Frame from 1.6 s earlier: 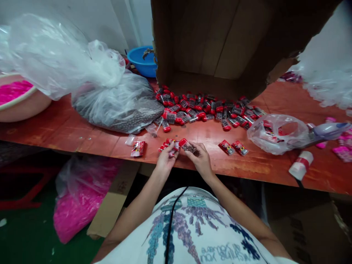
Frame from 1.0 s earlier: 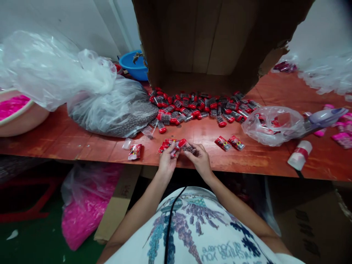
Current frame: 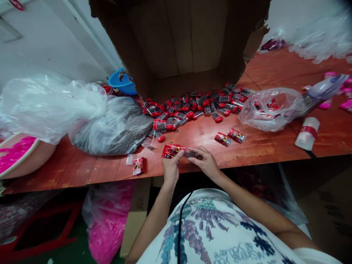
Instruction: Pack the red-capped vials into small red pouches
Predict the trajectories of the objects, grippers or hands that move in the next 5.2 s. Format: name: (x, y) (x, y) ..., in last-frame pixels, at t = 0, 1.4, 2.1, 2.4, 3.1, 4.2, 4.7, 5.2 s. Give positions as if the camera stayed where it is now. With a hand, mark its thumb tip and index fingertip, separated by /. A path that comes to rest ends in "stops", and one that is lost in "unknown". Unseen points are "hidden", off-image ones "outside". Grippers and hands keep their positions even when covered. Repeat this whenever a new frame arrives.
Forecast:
handful of red pouches: (172, 152) (186, 152) (171, 155) (171, 155) (174, 154) (172, 151) (174, 152) (180, 151)
red-capped vial: (190, 153) (217, 144) stops
red-capped vial: hidden hidden (193, 118) (190, 140) (189, 148) (190, 154) (190, 154) (195, 153)
left hand: (183, 151)/(179, 149) (190, 149)/(190, 147) (171, 149)/(170, 148) (170, 148)/(168, 147) (174, 147)/(172, 147) (180, 150)/(175, 150) (183, 153)/(177, 146) (190, 155)/(185, 148)
right hand: (190, 158)/(188, 149) (195, 149)/(192, 143) (197, 121)/(191, 119) (193, 140)/(189, 140) (190, 154)/(187, 146) (191, 158)/(186, 150) (191, 158)/(187, 150) (192, 158)/(192, 150)

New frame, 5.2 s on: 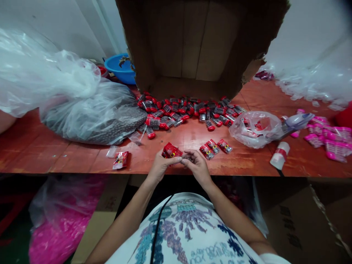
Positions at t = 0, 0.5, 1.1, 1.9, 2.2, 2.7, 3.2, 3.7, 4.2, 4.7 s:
handful of red pouches: (172, 152) (178, 156) (181, 154) (165, 156) (164, 157) (158, 155) (160, 155) (163, 155) (164, 152) (167, 153)
red-capped vial: (186, 156) (188, 157) (213, 145) hidden hidden hidden hidden hidden hidden hidden
red-capped vial: hidden hidden hidden (207, 128) (182, 147) (174, 151) (178, 151) (181, 153) (183, 154) (185, 156)
left hand: (181, 158)/(177, 150) (188, 160)/(185, 156) (187, 153)/(183, 145) (167, 148)/(167, 149) (163, 149)/(164, 149) (160, 149)/(160, 151) (164, 151)/(164, 151) (172, 154)/(169, 151) (173, 152)/(166, 144) (177, 156)/(170, 143)
right hand: (183, 160)/(183, 153) (187, 162)/(184, 151) (211, 150)/(211, 144) (207, 129)/(201, 126) (184, 148)/(179, 145) (174, 154)/(171, 145) (178, 155)/(178, 148) (182, 155)/(183, 150) (179, 158)/(181, 152) (181, 159)/(182, 154)

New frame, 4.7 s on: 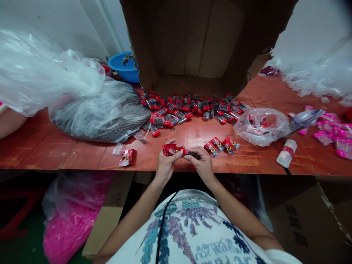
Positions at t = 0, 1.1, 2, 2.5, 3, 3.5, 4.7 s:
handful of red pouches: (172, 150) (177, 148) (179, 148) (180, 146) (185, 144) (188, 144) (182, 151)
red-capped vial: (190, 153) (195, 150) (196, 150) (197, 151) (201, 151) (203, 151) (219, 143)
left hand: (182, 153)/(174, 140) (187, 153)/(179, 141) (189, 151)/(182, 140) (191, 149)/(184, 146) (196, 149)/(190, 146) (198, 150)/(191, 146) (185, 146)/(188, 144)
right hand: (186, 156)/(186, 151) (192, 153)/(192, 148) (192, 154)/(193, 148) (193, 155)/(193, 148) (196, 155)/(197, 145) (196, 157)/(200, 145) (214, 148)/(216, 142)

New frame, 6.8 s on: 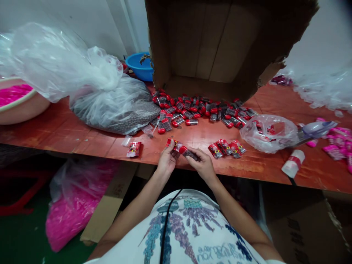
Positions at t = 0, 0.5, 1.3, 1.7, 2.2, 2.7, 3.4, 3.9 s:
handful of red pouches: (173, 148) (177, 148) (180, 145) (185, 150) hidden hidden hidden hidden
red-capped vial: (189, 153) (191, 150) (192, 152) (192, 154) (227, 141) hidden hidden hidden
stack of red pouches: (134, 149) (134, 149) (134, 149) (134, 149) (131, 149) (147, 153) stops
left hand: (174, 141)/(174, 143) (179, 142)/(177, 144) (190, 150)/(185, 141) (191, 151)/(189, 152) (138, 149)/(132, 144) (148, 158)/(142, 147) (146, 156)/(143, 146) (150, 158)/(147, 148)
right hand: (188, 158)/(186, 149) (191, 155)/(190, 146) (192, 157)/(192, 145) (193, 158)/(190, 150) (226, 144)/(231, 136) (147, 148)/(145, 145) (147, 150)/(144, 145) (147, 149)/(147, 149)

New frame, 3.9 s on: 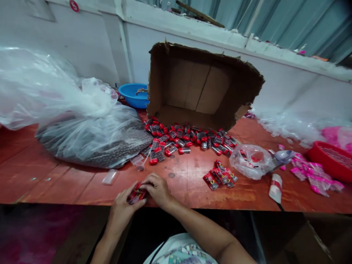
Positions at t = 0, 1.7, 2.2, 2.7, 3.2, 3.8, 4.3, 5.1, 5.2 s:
stack of red pouches: (137, 194) (153, 201) (132, 188) (121, 189) stops
handful of red pouches: hidden hidden (187, 160) (174, 185) (174, 182) (180, 184) (176, 179) (170, 178) (170, 178)
red-capped vial: (184, 150) (184, 150) (184, 150) (184, 150) (184, 150) (184, 150) (184, 150) (186, 165) (188, 168)
left hand: (144, 198)/(139, 185) (149, 190)/(154, 184) (134, 182)/(137, 176) (137, 182)/(135, 172) (180, 185)/(178, 181) (186, 184)/(183, 177) (180, 180)/(179, 177) (175, 178)/(174, 176) (176, 176)/(174, 174)
right hand: (141, 186)/(140, 187) (152, 206)/(151, 199) (189, 160)/(187, 159) (175, 179)/(172, 178) (178, 170)/(176, 167) (182, 175)/(179, 171) (184, 174)/(181, 167) (190, 169)/(188, 165) (193, 172)/(190, 168)

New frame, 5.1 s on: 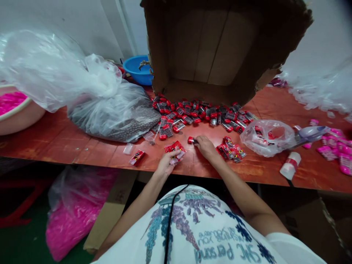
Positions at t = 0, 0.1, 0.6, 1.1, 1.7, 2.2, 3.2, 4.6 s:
handful of red pouches: (175, 151) (175, 151) (178, 150) (178, 149) (179, 151) (181, 149) (181, 151) (183, 150)
red-capped vial: (193, 141) (194, 143) (193, 150) (196, 152) (197, 154) (199, 153) stops
left hand: (180, 152)/(179, 150) (181, 150)/(179, 148) (184, 146)/(182, 145) (182, 146)/(181, 145) (184, 147)/(183, 146) (187, 145)/(184, 145) (188, 146)/(186, 146) (191, 147)/(187, 148)
right hand: (195, 144)/(194, 141) (197, 147)/(195, 143) (195, 155)/(193, 148) (198, 157)/(196, 150) (197, 158)/(195, 151) (200, 157)/(199, 150) stops

